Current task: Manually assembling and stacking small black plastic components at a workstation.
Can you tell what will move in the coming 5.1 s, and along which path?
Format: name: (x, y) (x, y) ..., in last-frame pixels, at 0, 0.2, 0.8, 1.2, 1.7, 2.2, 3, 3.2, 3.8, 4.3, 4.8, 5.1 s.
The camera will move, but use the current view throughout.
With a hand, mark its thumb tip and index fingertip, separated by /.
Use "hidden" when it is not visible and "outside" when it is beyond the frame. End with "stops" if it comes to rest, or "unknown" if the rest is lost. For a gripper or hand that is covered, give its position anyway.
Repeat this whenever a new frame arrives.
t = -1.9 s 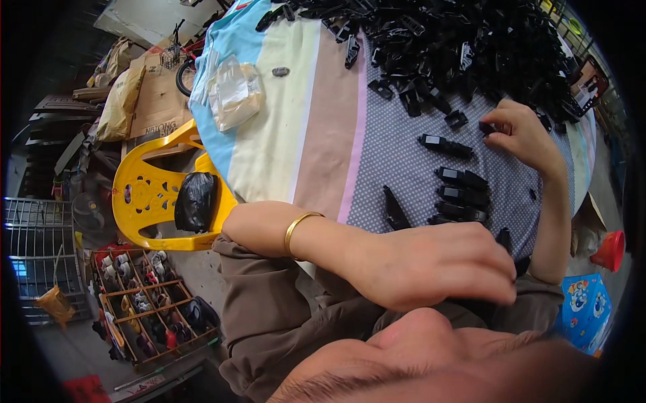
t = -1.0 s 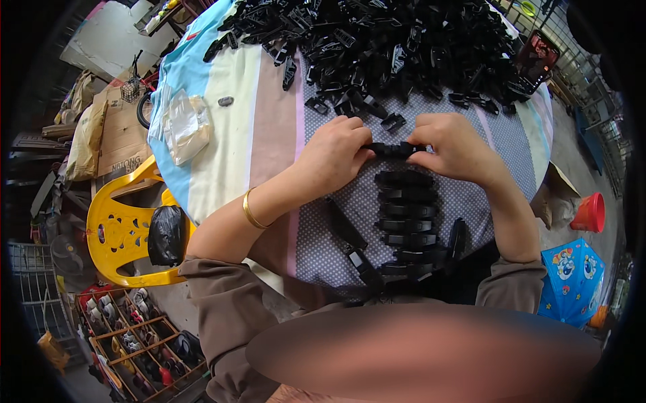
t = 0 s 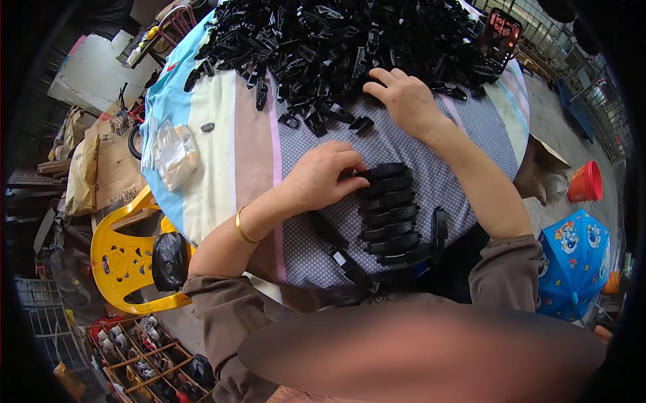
black plastic clip body: hidden hidden (349, 150) (337, 150) (339, 146) (349, 149) (379, 164) stops
small black plastic cap: hidden (379, 78) (359, 127) (361, 143) (363, 139) (365, 145) (394, 161) hidden hidden hidden hidden hidden
black plastic clip body: hidden hidden hidden hidden hidden hidden (353, 144) (350, 151) (361, 145) (348, 139) (370, 151) (370, 151)
small black plastic cap: hidden hidden hidden hidden hidden hidden hidden hidden (357, 106) (376, 132) (387, 147) (387, 147)
left hand: (361, 183)/(357, 171) (359, 157)/(353, 128) (341, 159)/(343, 143) (343, 161)/(340, 142) (333, 153)/(332, 136) (344, 158)/(337, 147) (335, 148)/(352, 129) (331, 158)/(347, 144) (344, 158)/(350, 143) (339, 147)/(335, 136) (332, 134)/(305, 107) (356, 126)/(332, 100)
right hand: (384, 97)/(370, 86) (381, 90)/(371, 77) (365, 135)/(349, 118) (369, 149)/(356, 135) (371, 144)/(362, 131) (370, 151)/(361, 140) (356, 131)/(353, 127) (350, 117)/(342, 100) (361, 116)/(355, 102) (382, 137)/(373, 125) (383, 104)/(386, 89) (374, 125)/(370, 91)

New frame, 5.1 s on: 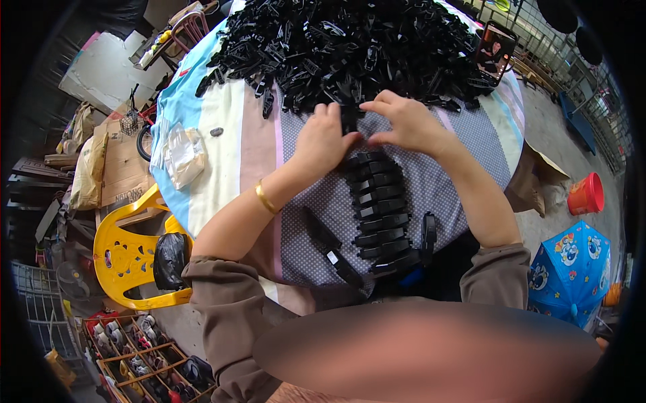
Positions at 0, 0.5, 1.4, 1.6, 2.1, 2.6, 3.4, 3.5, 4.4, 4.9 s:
black plastic clip body: hidden hidden (359, 158) (350, 150) (348, 147) (353, 150) (365, 167) stops
small black plastic cap: hidden hidden (361, 131) (356, 136) (366, 143) (370, 148) (381, 161) (381, 161) hidden hidden
black plastic clip body: hidden hidden hidden hidden hidden hidden (347, 111) (348, 122) (346, 144) (350, 144)
small black plastic cap: hidden hidden hidden hidden hidden hidden (401, 126) (400, 126) (368, 140) (377, 136)
left hand: (355, 136)/(333, 111) (369, 87)/(358, 68) (348, 165)/(353, 149) (345, 162)/(345, 145) (344, 156)/(343, 143) (348, 157)/(345, 146) (352, 116)/(351, 91) (352, 115)/(347, 84) (347, 150)/(344, 138) (346, 150)/(342, 137)
right hand: (371, 135)/(368, 103) (401, 108)/(391, 86) (366, 129)/(363, 124) (356, 138)/(348, 132) (367, 148)/(361, 135) (369, 154)/(366, 144) (395, 138)/(395, 119) (395, 138)/(394, 119) (368, 150)/(360, 135) (383, 143)/(377, 129)

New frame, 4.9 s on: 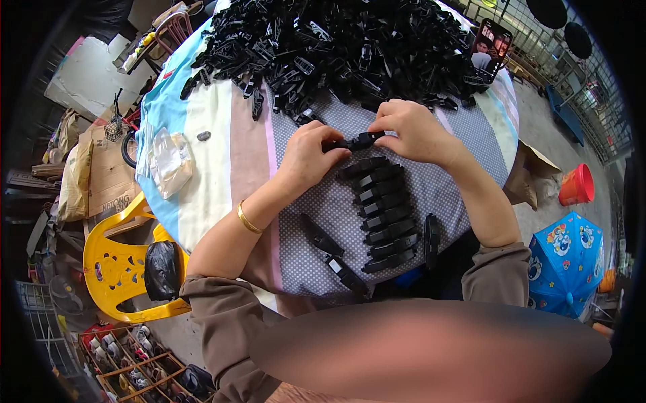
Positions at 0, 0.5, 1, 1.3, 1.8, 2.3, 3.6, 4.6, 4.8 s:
black plastic clip body: (346, 145) (356, 155) (367, 167) (367, 167) hidden hidden hidden hidden hidden
small black plastic cap: (373, 136) (367, 152) (385, 164) (385, 164) hidden hidden hidden hidden hidden
black plastic clip body: hidden hidden hidden (350, 82) (341, 135) (335, 157) (374, 169) stops
small black plastic cap: hidden hidden hidden hidden hidden hidden hidden (384, 141) (370, 133)
left hand: (342, 151)/(337, 138) (349, 158)/(346, 147) (343, 85)/(353, 75) (328, 81)/(331, 74) (335, 144)/(331, 128) (331, 144)/(338, 130) (351, 116)/(340, 97) (339, 150)/(333, 139) (341, 151)/(341, 137)
right hand: (380, 143)/(374, 129) (373, 159)/(370, 148) (368, 108)/(372, 88) (382, 93)/(378, 80) (361, 153)/(351, 138) (375, 164)/(365, 149) (374, 117)/(373, 103) (388, 152)/(377, 136) (376, 144)/(371, 126)

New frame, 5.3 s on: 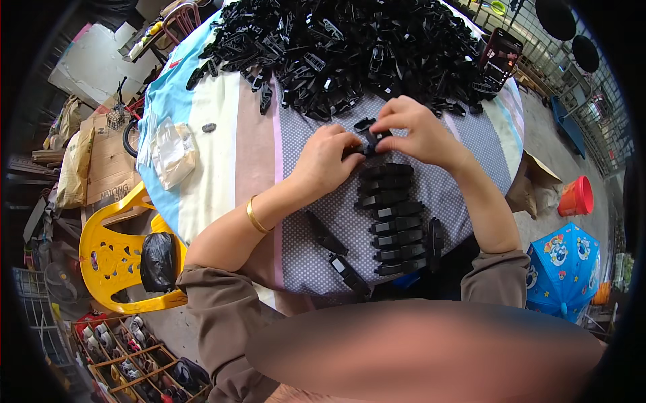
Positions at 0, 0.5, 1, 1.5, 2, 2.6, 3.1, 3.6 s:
black plastic clip body: (359, 150) (361, 153) (373, 168) (373, 168) (373, 168) (373, 168) hidden hidden
small black plastic cap: (378, 138) (379, 149) (387, 161) (387, 161) hidden hidden hidden hidden
black plastic clip body: hidden hidden hidden (313, 84) (364, 141) (355, 147) (384, 168) (385, 172)
small black plastic cap: (364, 124) (364, 124) (369, 131) (386, 137) (388, 146) (379, 144) (401, 166) (401, 167)
left hand: (357, 156)/(355, 143) (359, 158)/(356, 147) (304, 102)/(295, 93) (298, 94)/(291, 90) (352, 144)/(369, 127) (352, 155)/(343, 145) (373, 177)/(370, 164) (375, 153)/(367, 121)
right hand: (381, 147)/(374, 128) (374, 159)/(378, 147) (372, 137)/(361, 121) (387, 142)/(384, 129) (389, 151)/(388, 141) (383, 152)/(379, 141) (383, 107)/(387, 89) (374, 134)/(377, 126)

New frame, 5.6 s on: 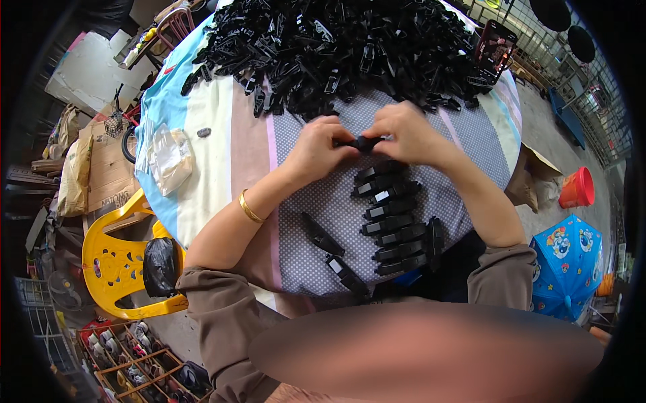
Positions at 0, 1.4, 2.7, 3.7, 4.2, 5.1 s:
black plastic clip body: (357, 144) (379, 168) (379, 168) (379, 168) (379, 168) hidden
black plastic clip body: hidden (359, 126) (361, 142) (353, 143) (365, 145) (360, 146)
small black plastic cap: hidden (394, 104) (376, 119) (380, 137) (383, 145) (373, 144)
left hand: (348, 150)/(344, 138) (342, 136)/(350, 113) (349, 150)/(350, 135) (347, 152)/(346, 135) stops
right hand: (376, 147)/(367, 135) (398, 109)/(399, 97) (381, 123)/(374, 115) (385, 145)/(382, 130) (388, 144)/(384, 118) (376, 146)/(368, 134)

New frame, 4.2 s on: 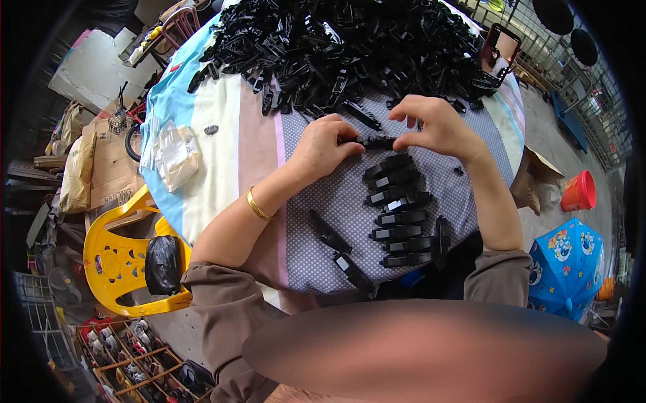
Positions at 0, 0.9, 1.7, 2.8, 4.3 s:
black plastic clip body: (373, 143) (369, 144) (376, 159) stops
small black plastic cap: (392, 143) (382, 142) (392, 157) (392, 157) hidden
black plastic clip body: (361, 115) (361, 115) (370, 138) (360, 132) (377, 150)
small black plastic cap: hidden hidden (387, 117) (381, 125) (395, 149)
left hand: (358, 150)/(353, 138) (359, 151)/(355, 139) (360, 146)/(368, 131) (350, 135)/(354, 117) (336, 121)/(336, 99)
right hand: (396, 143)/(392, 117) (384, 145)/(376, 133) (396, 120)/(389, 106) (387, 135)/(381, 120) (396, 112)/(401, 95)

